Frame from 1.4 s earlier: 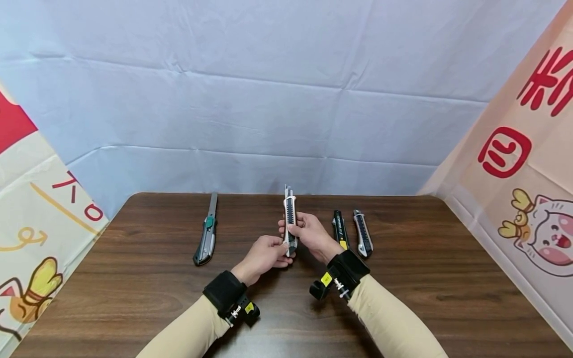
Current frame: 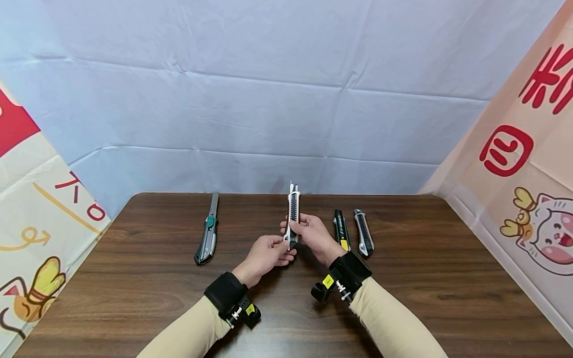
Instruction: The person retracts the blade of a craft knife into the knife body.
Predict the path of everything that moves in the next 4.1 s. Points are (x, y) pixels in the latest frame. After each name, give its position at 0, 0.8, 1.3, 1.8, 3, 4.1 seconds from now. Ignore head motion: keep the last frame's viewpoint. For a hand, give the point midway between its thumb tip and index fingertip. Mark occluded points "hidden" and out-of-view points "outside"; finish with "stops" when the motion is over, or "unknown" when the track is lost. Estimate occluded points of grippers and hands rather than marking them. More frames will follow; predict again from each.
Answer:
silver and black craft knife: (294, 216) (293, 217) (292, 218) (292, 218) (303, 221) (319, 231)
left hand: (297, 243) (298, 246) (297, 246) (297, 246) (310, 250) (312, 240)
right hand: (295, 220) (295, 222) (294, 224) (293, 224) (308, 227) (326, 232)

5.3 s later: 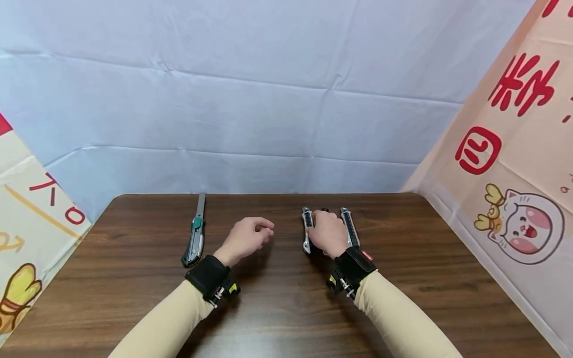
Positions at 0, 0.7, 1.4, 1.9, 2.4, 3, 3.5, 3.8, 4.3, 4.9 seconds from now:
craft knife with teal slider: (196, 237) (197, 233) (197, 231) (197, 231) (200, 228) (228, 231) (255, 233) (269, 234) (272, 233) (277, 232)
left hand: (278, 229) (213, 222) (206, 239) (203, 239) (207, 236) (235, 237) (262, 238) (275, 239) (281, 240) (279, 240)
right hand: (316, 224) (278, 224) (249, 233) (251, 234) (254, 235) (262, 226) (276, 222) (282, 221) (279, 224) (284, 217)

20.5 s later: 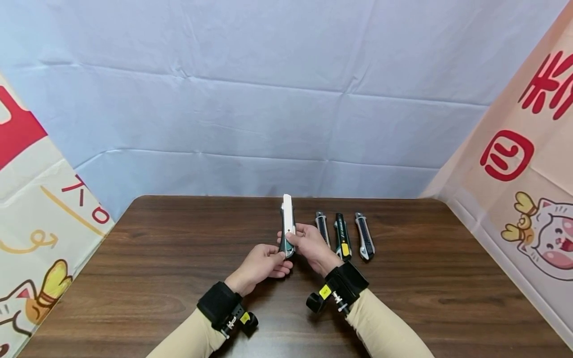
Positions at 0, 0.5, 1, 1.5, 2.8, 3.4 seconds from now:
craft knife with teal slider: (287, 228) (287, 227) (288, 226) (287, 226) (300, 239) (300, 240)
right hand: (290, 231) (290, 231) (290, 231) (291, 231) (305, 241) (307, 243)

